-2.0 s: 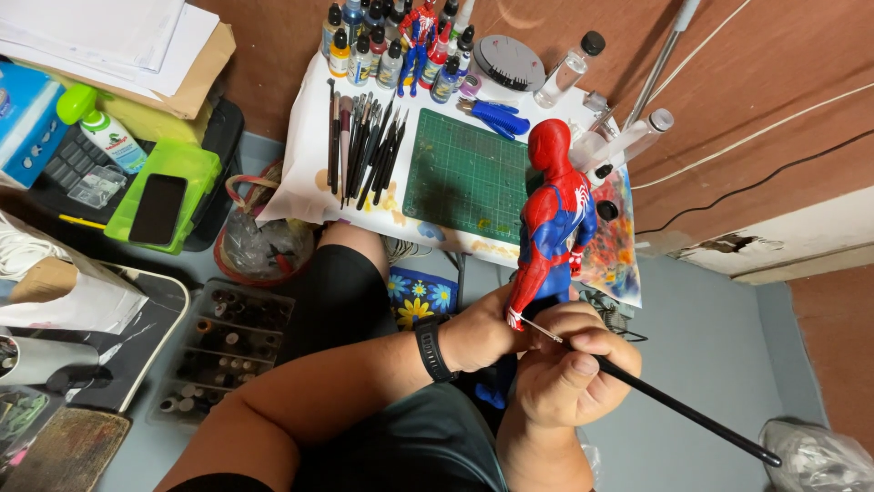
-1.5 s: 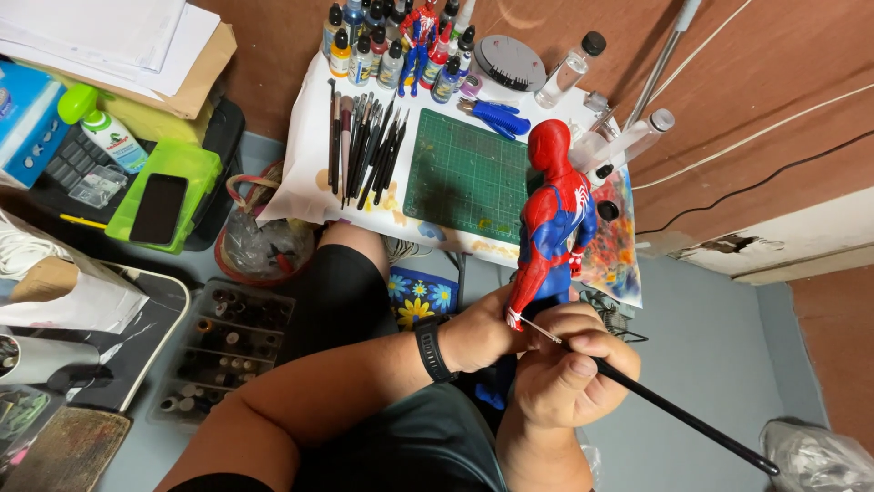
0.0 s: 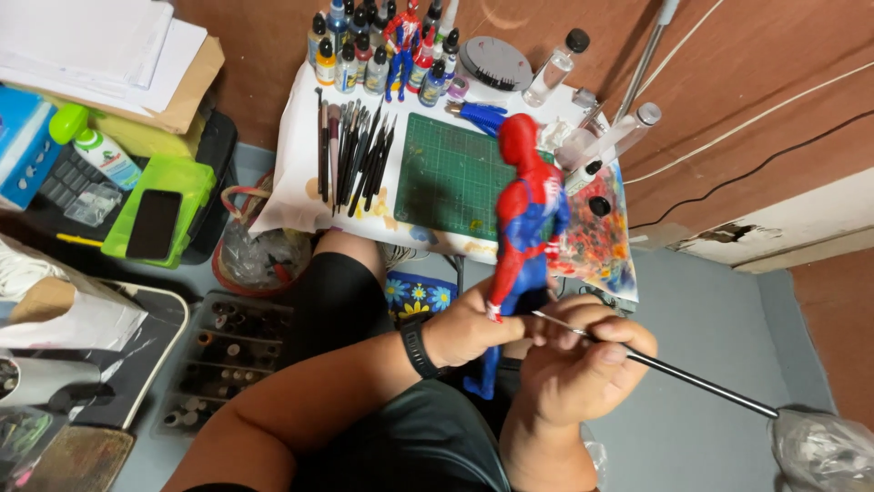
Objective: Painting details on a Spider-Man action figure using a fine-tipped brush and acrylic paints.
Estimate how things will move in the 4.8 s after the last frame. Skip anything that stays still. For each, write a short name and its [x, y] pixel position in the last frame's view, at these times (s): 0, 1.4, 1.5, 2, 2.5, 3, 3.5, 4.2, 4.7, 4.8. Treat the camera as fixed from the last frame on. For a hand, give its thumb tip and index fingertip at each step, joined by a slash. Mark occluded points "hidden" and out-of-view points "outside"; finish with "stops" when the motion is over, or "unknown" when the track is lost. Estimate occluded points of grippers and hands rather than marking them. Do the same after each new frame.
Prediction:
large Spider-Man action figure: [522, 257] [466, 256] [474, 265] [463, 281] [466, 290] stops
long black fine-tipped paintbrush: [655, 364] [680, 305] [681, 349] [657, 384] [676, 392] [672, 382] [668, 375] stops
left hand: [533, 326]/[553, 288] [470, 329]/[505, 298] [472, 342]/[511, 306] [467, 367]/[515, 330] [470, 376]/[518, 336] [472, 376]/[534, 329] [471, 379]/[533, 349] [466, 380]/[515, 340] stops
right hand: [613, 349]/[601, 336] [635, 271]/[644, 263] [638, 317]/[641, 309] [614, 349]/[611, 341] [638, 350]/[618, 345] [625, 338]/[603, 337] [618, 330]/[596, 332] stops

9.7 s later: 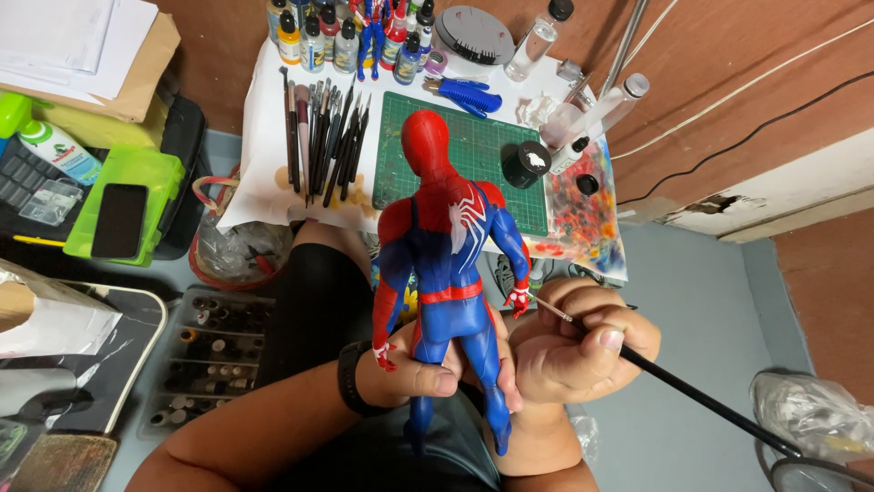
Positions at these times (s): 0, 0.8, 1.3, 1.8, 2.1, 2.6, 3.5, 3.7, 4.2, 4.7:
large Spider-Man action figure: [448, 290] [447, 287] [448, 286] [449, 289] [447, 286] [444, 284] [417, 232] [414, 229] [454, 205] [460, 201]
long black fine-tipped paintbrush: [664, 374] [663, 369] [663, 367] [664, 374] [661, 369] [654, 363] [589, 178] [606, 188] [597, 260] [568, 228]
left hand: [456, 384]/[504, 345] [456, 382]/[504, 338] [455, 383]/[505, 335] [456, 384]/[505, 340] [457, 383]/[502, 342] [454, 377]/[498, 332] [433, 293]/[433, 270] [436, 284]/[436, 263] [455, 255]/[432, 205] [453, 230]/[430, 176]
right hand: [614, 328]/[593, 330] [617, 324]/[594, 327] [619, 324]/[599, 326] [616, 327]/[592, 331] [615, 326]/[595, 326] [620, 325]/[596, 324] [566, 166]/[563, 167] [576, 170]/[575, 166] [572, 212]/[585, 192] [518, 200]/[557, 179]

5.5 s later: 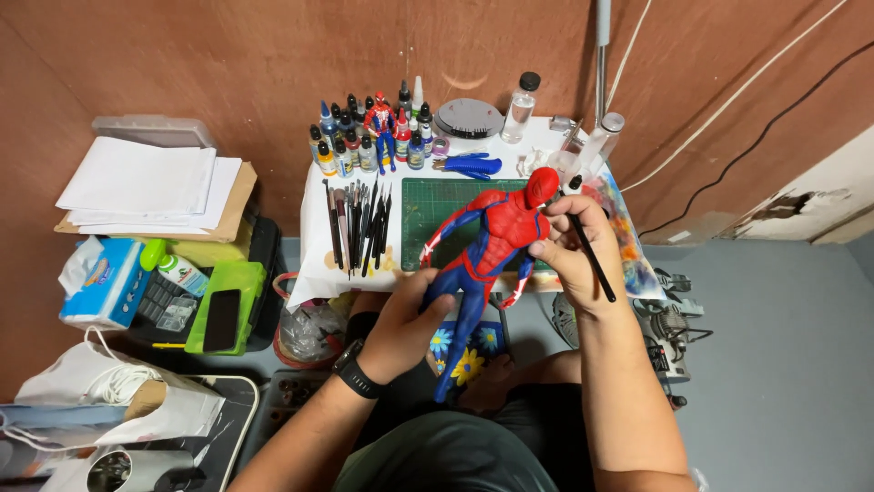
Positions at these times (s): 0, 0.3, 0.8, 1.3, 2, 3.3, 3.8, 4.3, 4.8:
large Spider-Man action figure: [478, 271] [499, 287] [529, 308] [529, 304] [504, 276] [491, 257] [514, 246] [537, 281] [536, 288]
long black fine-tipped paintbrush: [584, 247] [603, 251] [607, 250] [606, 250] [674, 366] [576, 381] [556, 376] [625, 367] [621, 385]
left hand: [457, 294]/[454, 277] [463, 317]/[467, 299] [469, 361]/[507, 379] [482, 359]/[519, 376] [498, 339]/[514, 341] [506, 318]/[506, 317] [502, 299]/[491, 278] [499, 328]/[485, 316] [500, 340]/[486, 322]
right hand: [533, 246]/[557, 211] [549, 251]/[566, 214] [562, 261]/[565, 204] [572, 250]/[568, 198] [665, 357]/[663, 333] [555, 372]/[564, 359] [532, 362]/[539, 349] [588, 338]/[600, 332] [586, 355]/[592, 345]

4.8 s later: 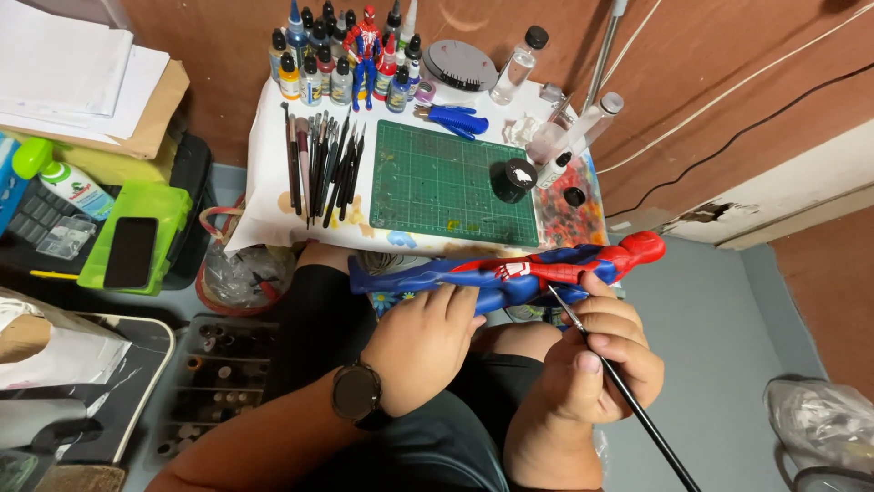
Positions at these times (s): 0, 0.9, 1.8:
long black fine-tipped paintbrush: [624, 391] [608, 378] [608, 383]
right hand: [591, 355]/[596, 345] [573, 341]/[575, 335] [573, 342]/[573, 336]

